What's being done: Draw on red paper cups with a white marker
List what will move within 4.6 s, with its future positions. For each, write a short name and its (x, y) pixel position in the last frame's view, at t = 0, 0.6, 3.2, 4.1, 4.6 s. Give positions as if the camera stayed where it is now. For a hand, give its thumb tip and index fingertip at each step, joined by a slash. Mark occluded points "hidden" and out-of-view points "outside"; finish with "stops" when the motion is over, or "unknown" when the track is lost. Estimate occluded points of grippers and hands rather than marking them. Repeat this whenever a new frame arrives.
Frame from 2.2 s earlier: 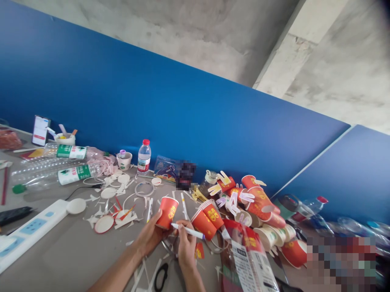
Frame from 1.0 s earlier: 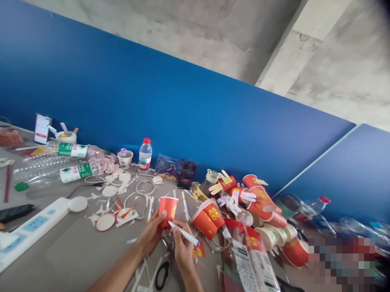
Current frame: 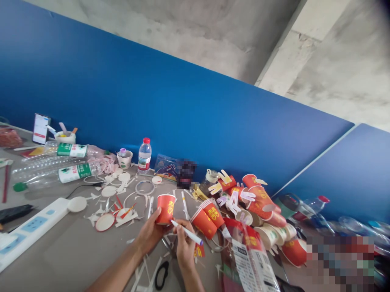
red paper cup with gold print: (165, 209) (165, 208) (169, 215) (153, 197) (154, 200)
white marker: (187, 232) (188, 231) (185, 213) (167, 201) (169, 205)
left hand: (164, 208)/(168, 214) (164, 208)/(166, 213) (164, 204)/(172, 204) (147, 196)/(158, 192) (150, 199)/(160, 196)
right hand: (179, 222)/(174, 228) (181, 221)/(175, 226) (173, 219)/(177, 205) (168, 230)/(164, 210) (176, 216)/(174, 210)

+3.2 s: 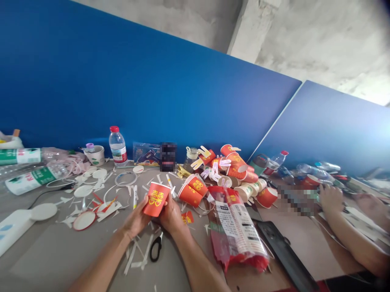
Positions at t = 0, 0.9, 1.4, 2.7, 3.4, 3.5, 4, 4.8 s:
red paper cup with gold print: (156, 200) (136, 187) (138, 189) (139, 189) (144, 190) (146, 191) stops
white marker: (171, 193) (152, 187) (154, 190) (155, 190) (159, 192) (161, 194) (164, 196) (164, 197)
purple marker cap: hidden hidden (166, 195) (166, 192) (174, 188) (178, 186) stops
left hand: (149, 191)/(158, 189) (129, 187)/(141, 181) (133, 189)/(143, 184) (136, 189)/(146, 180) (140, 188)/(150, 181) (143, 189)/(151, 182) (145, 191)/(153, 183) (145, 190)/(151, 186)
right hand: (160, 202)/(162, 188) (159, 213)/(151, 197) (163, 199)/(160, 194) (168, 188)/(168, 189) (170, 188)/(172, 187) (175, 186)/(177, 185) (180, 182)/(182, 184) (175, 185)/(178, 183)

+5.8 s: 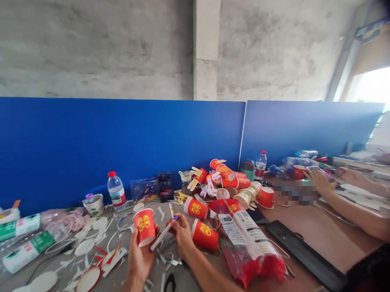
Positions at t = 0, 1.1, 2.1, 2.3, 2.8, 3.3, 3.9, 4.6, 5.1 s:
red paper cup with gold print: (145, 227) (145, 227) (147, 227) (149, 227) (160, 227) (171, 223) (171, 224) (167, 225) (166, 225)
white marker: (163, 234) (163, 237) (169, 231) (169, 219) (149, 227) (149, 227) (149, 227) (149, 227) hidden
purple marker cap: (175, 218) hidden hidden (165, 217) hidden hidden hidden hidden hidden
left hand: (141, 227)/(149, 220) (143, 228)/(149, 220) (145, 226)/(149, 221) (151, 224)/(150, 224) (170, 236)/(160, 219) (162, 235)/(167, 233) (135, 230)/(140, 226) (139, 238)/(142, 229) (151, 230)/(155, 234)

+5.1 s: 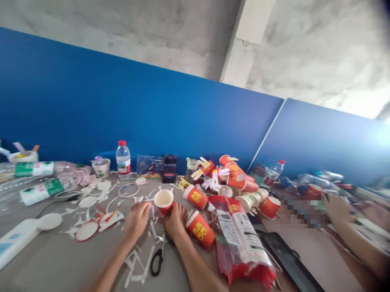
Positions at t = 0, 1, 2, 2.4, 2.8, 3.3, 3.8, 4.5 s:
stack of red paper cups: (200, 229) (200, 229) (200, 229) (200, 229) (200, 229) (197, 223) (166, 208) (164, 203)
left hand: (149, 204)/(152, 208) (151, 201)/(150, 210) (152, 205)/(153, 210) (153, 207)/(155, 201) (152, 203)/(151, 197) (149, 201)/(150, 196) (148, 199)/(148, 194) (153, 208)/(158, 208)
right hand: (169, 216)/(170, 204) (169, 219)/(169, 205) (168, 215)/(168, 207) (168, 213)/(169, 207) (167, 208)/(166, 202) (195, 226)/(195, 208) (167, 217)/(174, 194) (165, 211)/(169, 194)

